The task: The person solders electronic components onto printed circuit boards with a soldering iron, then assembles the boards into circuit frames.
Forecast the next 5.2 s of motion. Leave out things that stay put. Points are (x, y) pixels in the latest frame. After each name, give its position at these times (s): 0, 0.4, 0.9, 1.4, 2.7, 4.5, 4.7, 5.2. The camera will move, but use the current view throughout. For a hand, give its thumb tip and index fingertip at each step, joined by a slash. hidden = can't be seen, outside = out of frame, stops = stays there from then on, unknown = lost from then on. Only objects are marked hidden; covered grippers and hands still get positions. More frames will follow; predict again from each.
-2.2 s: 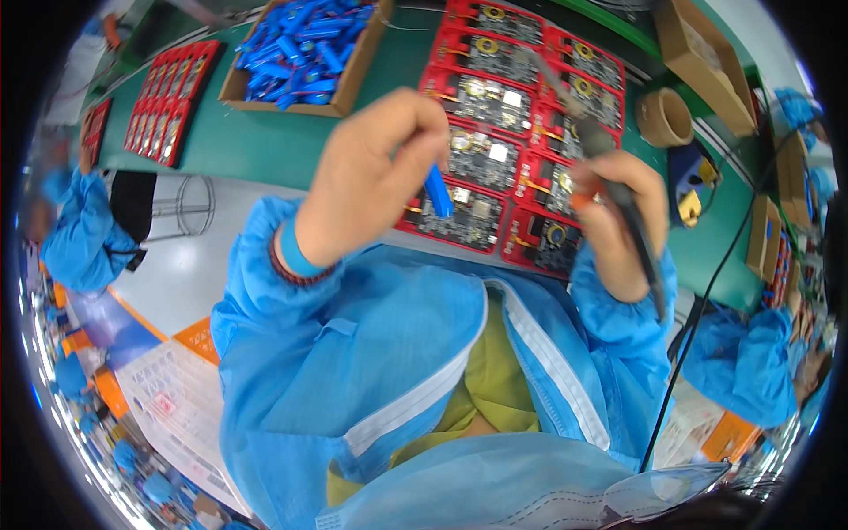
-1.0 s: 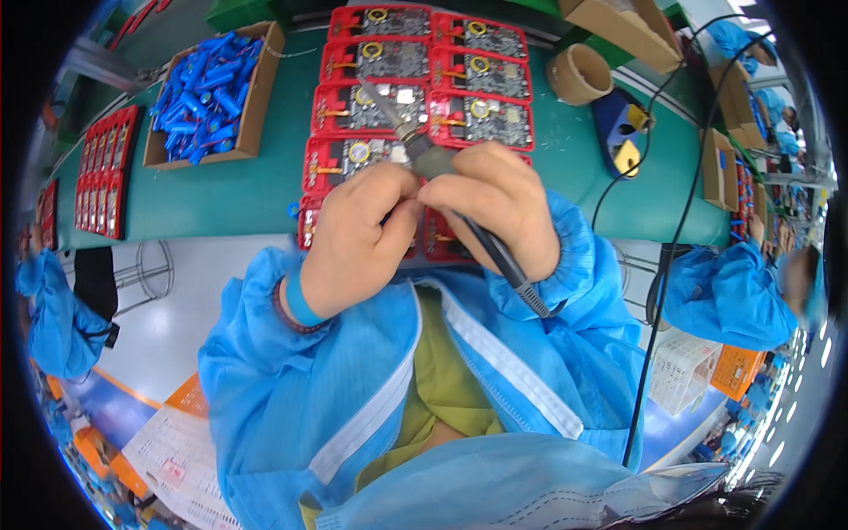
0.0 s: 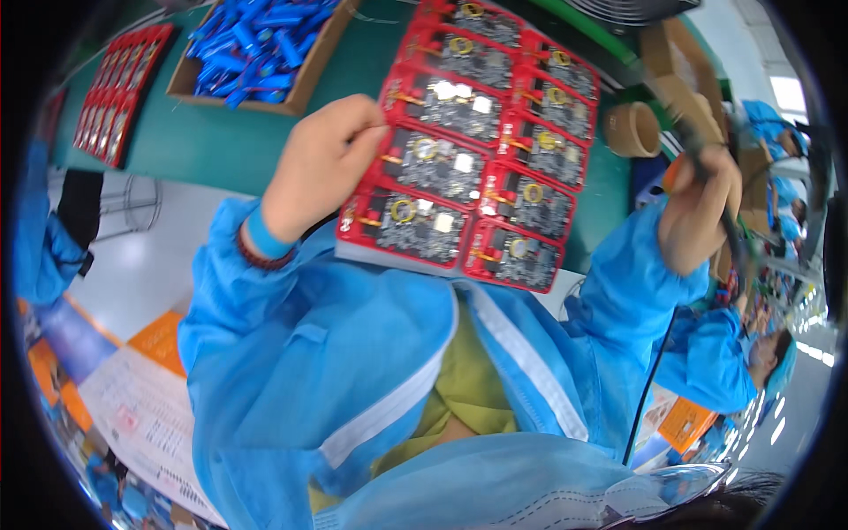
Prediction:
black soldering iron: (700, 156) (527, 177) (512, 169) (525, 167) (604, 199) (558, 180) (557, 195) (607, 213)
left hand: (375, 130)/(370, 132) (394, 134)/(387, 132) (396, 133)/(390, 130) (397, 130)/(391, 128) (301, 56)/(302, 48) (505, 191)/(505, 193) (494, 192)/(494, 197) (504, 182)/(506, 183)
right hand: (723, 174)/(701, 150) (525, 186)/(512, 173) (510, 174)/(497, 164) (526, 167)/(505, 159) (638, 223)/(598, 187) (533, 187)/(540, 166) (531, 195)/(538, 176) (594, 195)/(615, 193)

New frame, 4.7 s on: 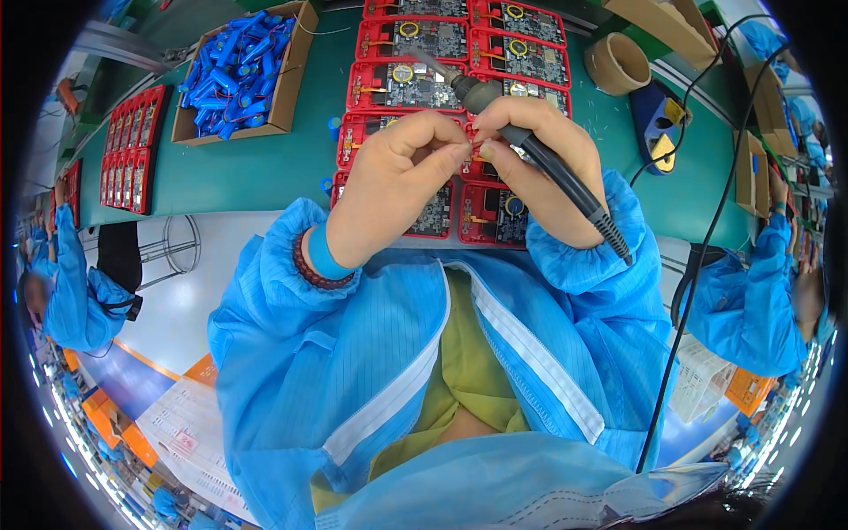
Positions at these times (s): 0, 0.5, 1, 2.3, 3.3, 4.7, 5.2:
black soldering iron: (517, 134) (579, 140) (739, 30) (482, 62) (485, 55) (583, 78) (589, 90)
left hand: (461, 151)/(464, 156) (459, 136)/(459, 136) (360, 64)/(366, 66) (382, 68)/(375, 66) (378, 67)/(377, 64) (341, 60)/(345, 50) (280, 60)/(279, 51)
right hand: (493, 142)/(487, 120) (564, 126)/(575, 113) (715, 5)/outside (474, 52)/(462, 63) (479, 43)/(465, 53) (621, 75)/(574, 66) (627, 89)/(580, 78)

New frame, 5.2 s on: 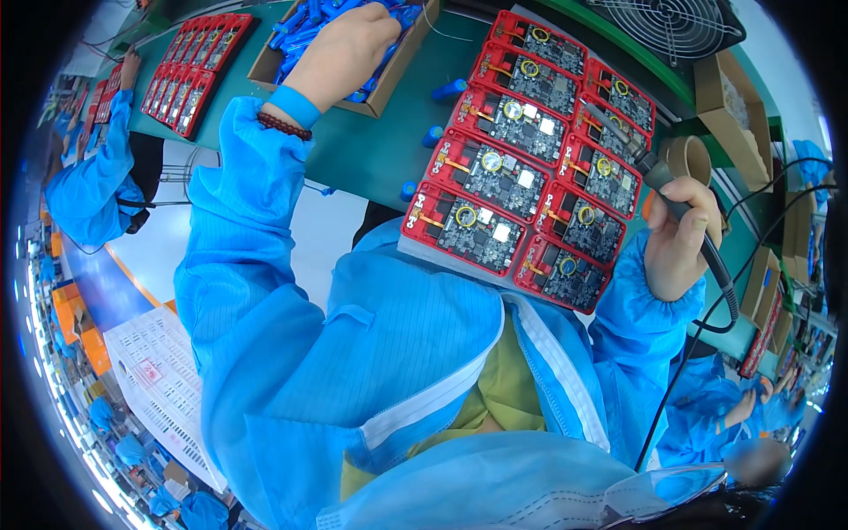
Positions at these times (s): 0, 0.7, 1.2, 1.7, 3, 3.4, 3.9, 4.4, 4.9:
black soldering iron: (673, 201) (631, 178) (640, 189) (626, 198) (608, 82) (601, 82) (608, 79) (605, 78) (612, 83)
blue cylindrical battery: hidden (536, 200) (547, 218) hidden hidden hidden hidden hidden hidden
left hand: (394, 43)/(396, 33) (562, 167)/(561, 178) (576, 167)/(579, 182) (572, 198)/(579, 189) (505, 54)/(500, 51) stops
right hand: (704, 216)/(668, 185) (592, 187)/(615, 145) (595, 197)/(620, 166) (597, 202)/(612, 182) (612, 64)/(588, 74) (605, 64)/(581, 74) (614, 63)/(591, 69) (608, 61)/(584, 70) (621, 67)/(594, 71)

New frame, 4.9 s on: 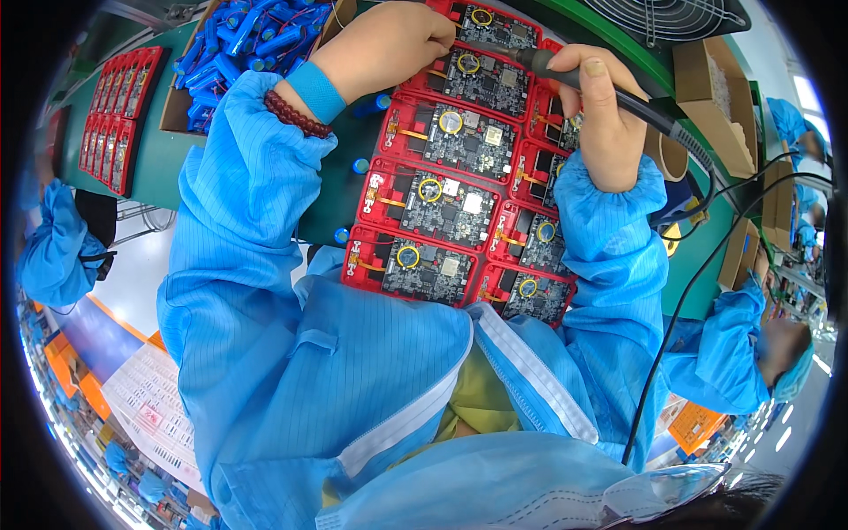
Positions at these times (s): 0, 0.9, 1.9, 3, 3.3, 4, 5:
black soldering iron: (576, 79) (677, 202) (584, 220) (589, 238) (779, 215) (671, 120) (570, 36)
left hand: (443, 45)/(434, 45) (293, 22)/(311, 5) (525, 215)/(524, 211) (543, 222)/(551, 221) (474, 61)/(467, 67) outside outside
right hand: (589, 61)/(553, 62) (714, 221)/(664, 175) (539, 226)/(567, 195) (571, 229)/(582, 231) (762, 184)/(783, 189) (685, 105)/(652, 96) (561, 10)/(537, 21)

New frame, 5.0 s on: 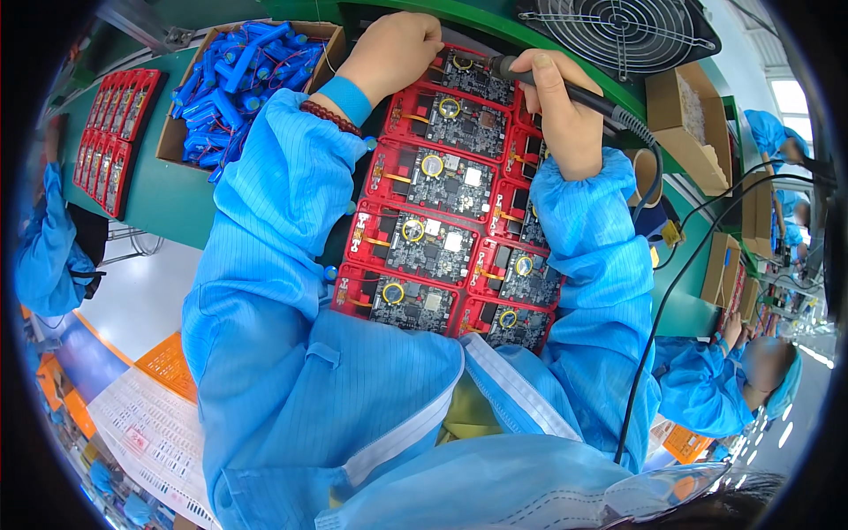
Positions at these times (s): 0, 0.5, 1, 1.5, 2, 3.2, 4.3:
black soldering iron: (543, 81) (544, 82) (545, 78) (543, 81) (641, 153) (612, 281) (560, 299)
left hand: (439, 41)/(430, 39) (437, 42)/(428, 39) (435, 43)/(430, 42) (435, 43)/(430, 42) (437, 42)/(430, 42) (459, 230)/(467, 228) (528, 290)/(522, 290)
right hand: (535, 57)/(513, 67) (537, 58)/(514, 66) (542, 55)/(516, 63) (534, 58)/(511, 66) (660, 144)/(623, 130) (588, 293)/(602, 261) (544, 291)/(560, 297)

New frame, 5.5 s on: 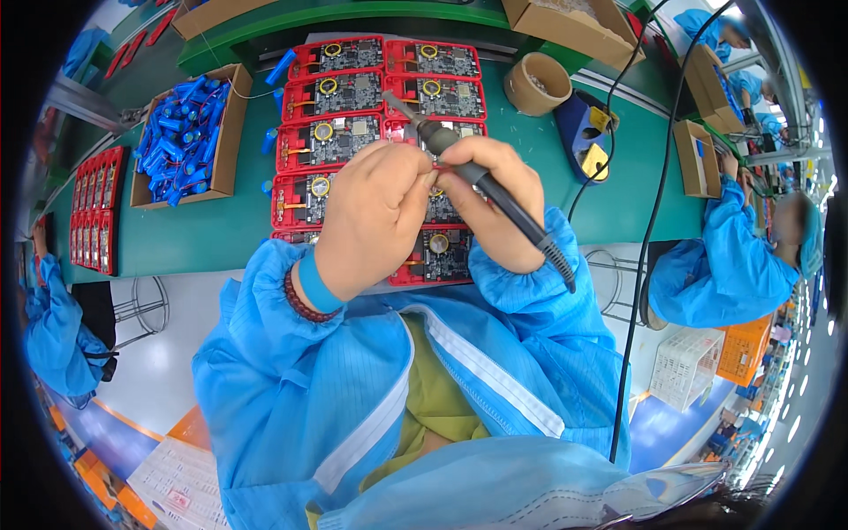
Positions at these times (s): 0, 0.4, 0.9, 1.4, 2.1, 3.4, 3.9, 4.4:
black soldering iron: (473, 174) (652, 67) (655, 40) (534, 275) (522, 270) (523, 262) (552, 200) (604, 170)
blue cylindrical battery: hidden (345, 237) hidden hidden hidden hidden hidden (392, 263)
left hand: (429, 179)/(424, 176) (345, 156)/(346, 160) (388, 230)/(381, 231) (409, 236)/(407, 235) (410, 234)/(408, 230) (404, 239)/(408, 236) (405, 234)/(409, 227) (191, 149)/(193, 138)
right hand: (445, 182)/(450, 156) (622, 51)/(634, 39) (637, 33)/(636, 22) (537, 289)/(519, 268) (521, 282)/(507, 263) (522, 272)/(504, 254) (578, 231)/(538, 186) (638, 200)/(603, 154)

